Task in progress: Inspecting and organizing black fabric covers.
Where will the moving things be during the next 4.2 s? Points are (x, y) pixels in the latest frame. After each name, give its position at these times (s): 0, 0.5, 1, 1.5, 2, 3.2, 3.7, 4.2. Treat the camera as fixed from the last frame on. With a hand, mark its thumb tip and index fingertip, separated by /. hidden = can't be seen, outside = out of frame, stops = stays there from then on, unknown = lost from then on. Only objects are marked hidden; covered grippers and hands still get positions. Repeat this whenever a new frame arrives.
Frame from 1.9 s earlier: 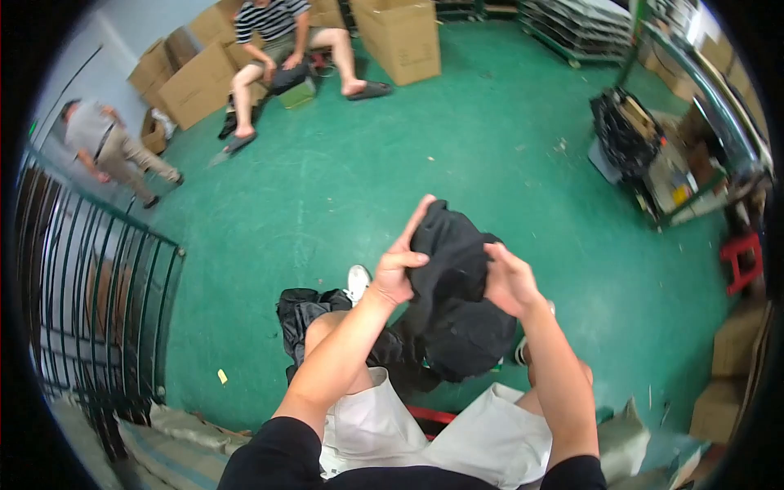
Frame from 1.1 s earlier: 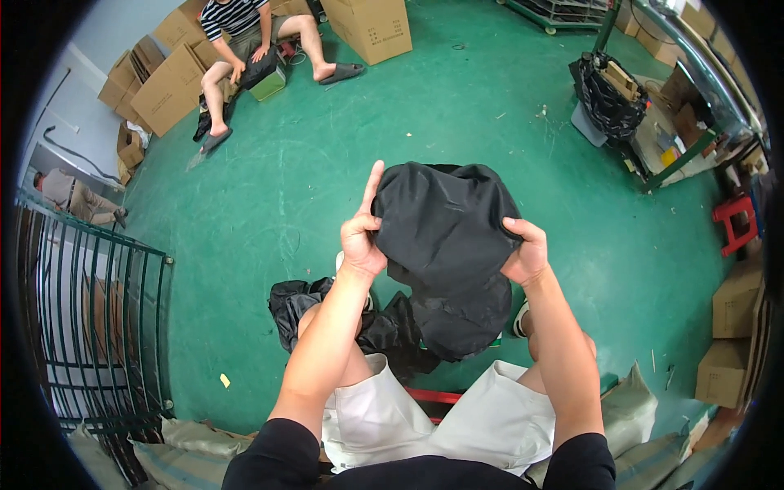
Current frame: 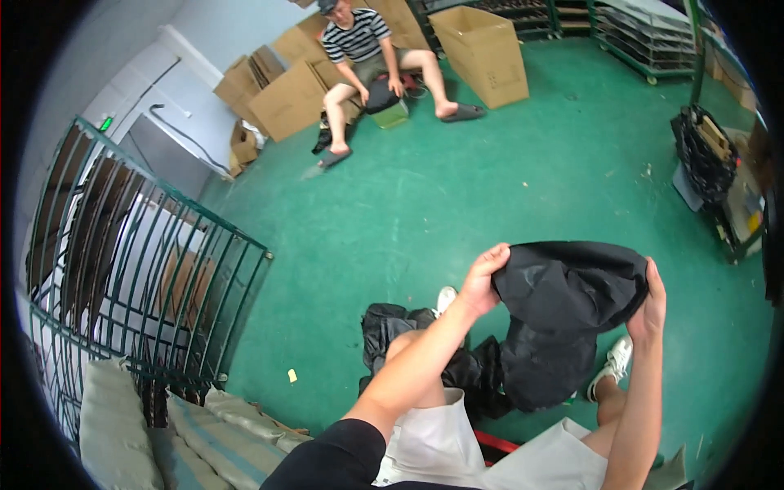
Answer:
black fabric cover: (571, 284) (553, 302) (560, 316) (568, 315) (560, 307) (571, 289) (570, 234) (550, 322)
left hand: (506, 248)/(514, 253) (491, 249)/(510, 254) (497, 256)/(515, 258) (474, 295)/(533, 281) (498, 272)/(556, 273) (538, 268)/(552, 269) (532, 222)/(543, 216) (522, 314)/(521, 317)
right hand: (653, 260)/(641, 256) (627, 276)/(618, 284) (631, 279)/(622, 278) (645, 265)/(631, 254) (664, 252)/(627, 235) (635, 256)/(631, 246) (624, 231)/(625, 220) (585, 338)/(586, 336)

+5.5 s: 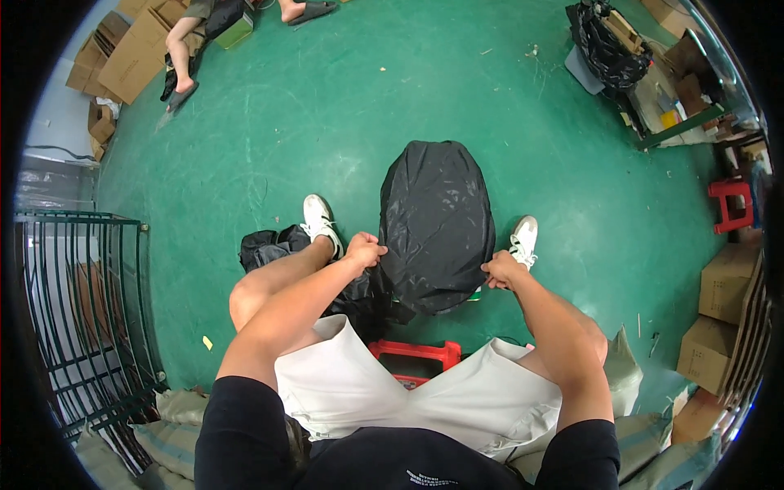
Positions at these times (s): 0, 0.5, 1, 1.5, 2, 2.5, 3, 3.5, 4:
black fabric cover: (436, 223) (436, 225) (437, 226) (439, 224) (429, 263) stops
black fabric cover: hidden hidden hidden hidden (364, 268) (369, 275) (352, 273) (391, 187) (413, 197)
left hand: (387, 248)/(376, 244) (401, 255)/(398, 260) (400, 279)/(394, 287) (419, 259)/(409, 224) (398, 326)/(388, 319) (364, 280)/(364, 271) (348, 260)/(347, 258) (359, 166)/(377, 171) outside/(338, 475)
right hand: (483, 269)/(487, 270) (469, 264)/(473, 272) (466, 293)/(470, 301) (471, 243)/(478, 228) (448, 299)/(452, 285) (447, 264)/(450, 248) (441, 260)/(441, 235) (401, 217)/(417, 168) (433, 195)/(422, 177)

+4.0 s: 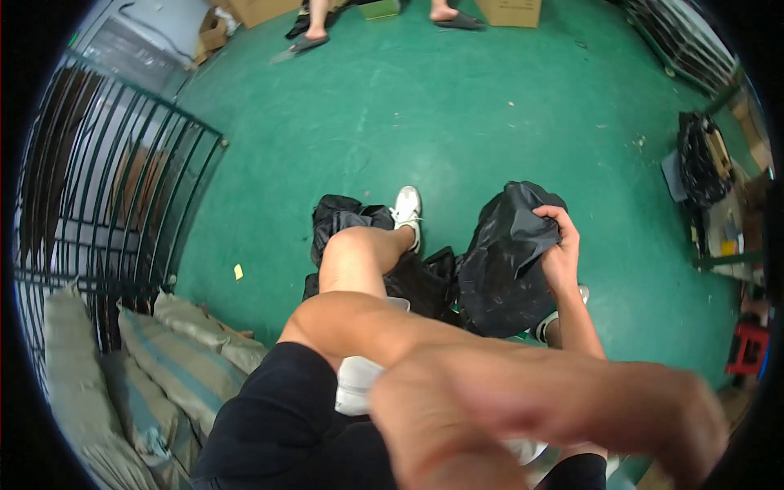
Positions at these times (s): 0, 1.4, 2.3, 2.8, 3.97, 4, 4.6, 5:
black fabric cover: (521, 227) (512, 223) (530, 179) (508, 202) (557, 225) (558, 224) (567, 214) (556, 171)
left hand: (323, 437)/(530, 388) (119, 306)/(124, 219) (470, 142)/(495, 147) (464, 183)/(476, 174) (528, 216)/(526, 205) (526, 212)/(527, 199) (521, 234)/(525, 275) (500, 188)/(518, 180)
right hand: (536, 233)/(536, 214) (528, 225)/(528, 206) (574, 213)/(566, 209) (555, 230)/(564, 206) (604, 213)/(591, 198) (607, 214)/(593, 199) (619, 211)/(591, 186) (617, 215)/(599, 188)

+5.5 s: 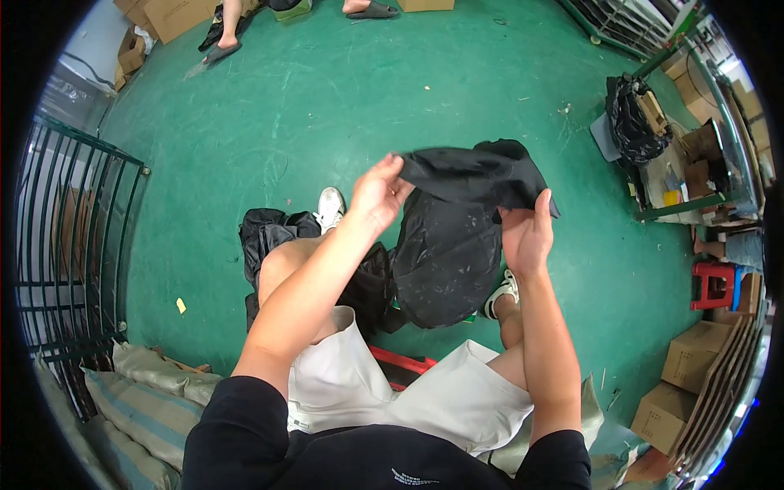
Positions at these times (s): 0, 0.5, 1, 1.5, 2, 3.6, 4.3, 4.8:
black fabric cover: (475, 175) (389, 201) (431, 210) (431, 208) (473, 240) (453, 190) (495, 215) (464, 210)
left hand: (398, 160)/(400, 161) (382, 127)/(398, 136) (423, 159)/(438, 175) (388, 139)/(397, 156) (419, 199)/(448, 193) (354, 157)/(385, 141) (413, 152)/(433, 147) (402, 153)/(413, 145)
right hand: (546, 189)/(518, 169) (431, 284)/(437, 278) (430, 224)/(492, 189) (496, 222)/(478, 207) (550, 197)/(526, 190) (601, 255)/(543, 194) (561, 205)/(534, 197) (528, 192)/(510, 191)

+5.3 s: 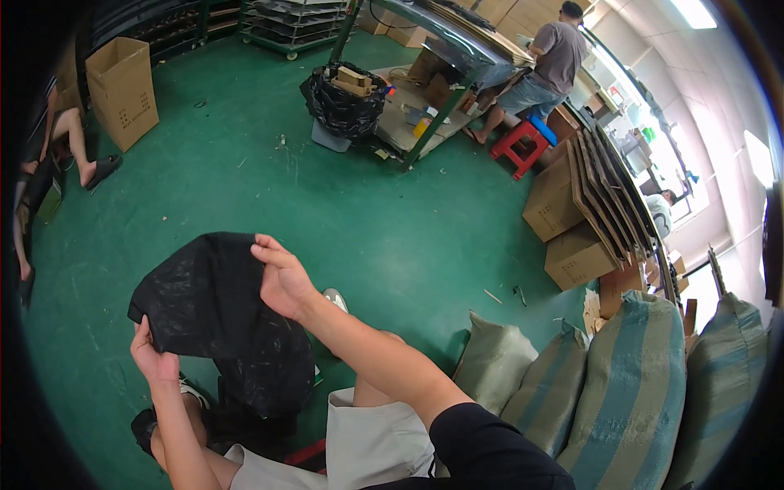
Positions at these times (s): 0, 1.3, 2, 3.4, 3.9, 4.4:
black fabric cover: (206, 296) (204, 276) (254, 339) (257, 350) (258, 346) (264, 381)
left hand: (145, 317)/(146, 301) (185, 299)/(193, 299) (232, 370)/(232, 382) (256, 405)/(260, 413) (246, 398)/(233, 404) (257, 400)/(230, 394)
right hand: (250, 251)/(247, 241) (259, 273)/(260, 273) (312, 370)/(317, 371) (266, 330)/(260, 312) (268, 321)/(262, 301) (268, 322)/(261, 302)

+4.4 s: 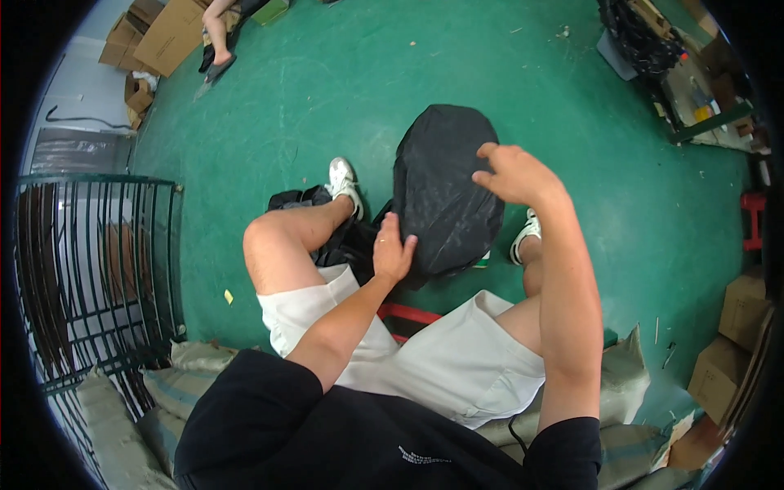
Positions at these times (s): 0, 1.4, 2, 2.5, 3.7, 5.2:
black fabric cover: hidden (368, 214) (424, 149) (458, 123) (473, 90) (471, 116)
left hand: (408, 239)/(388, 219) (355, 201)/(361, 200) (425, 150)/(434, 147) (449, 176)/(437, 91) (465, 119)/(447, 68) (433, 109)/(431, 109)
right hand: (479, 176)/(483, 154) (425, 225)/(424, 191) (407, 182)/(406, 153) (475, 113)/(474, 99) (506, 105)/(511, 72) (516, 100)/(504, 90)

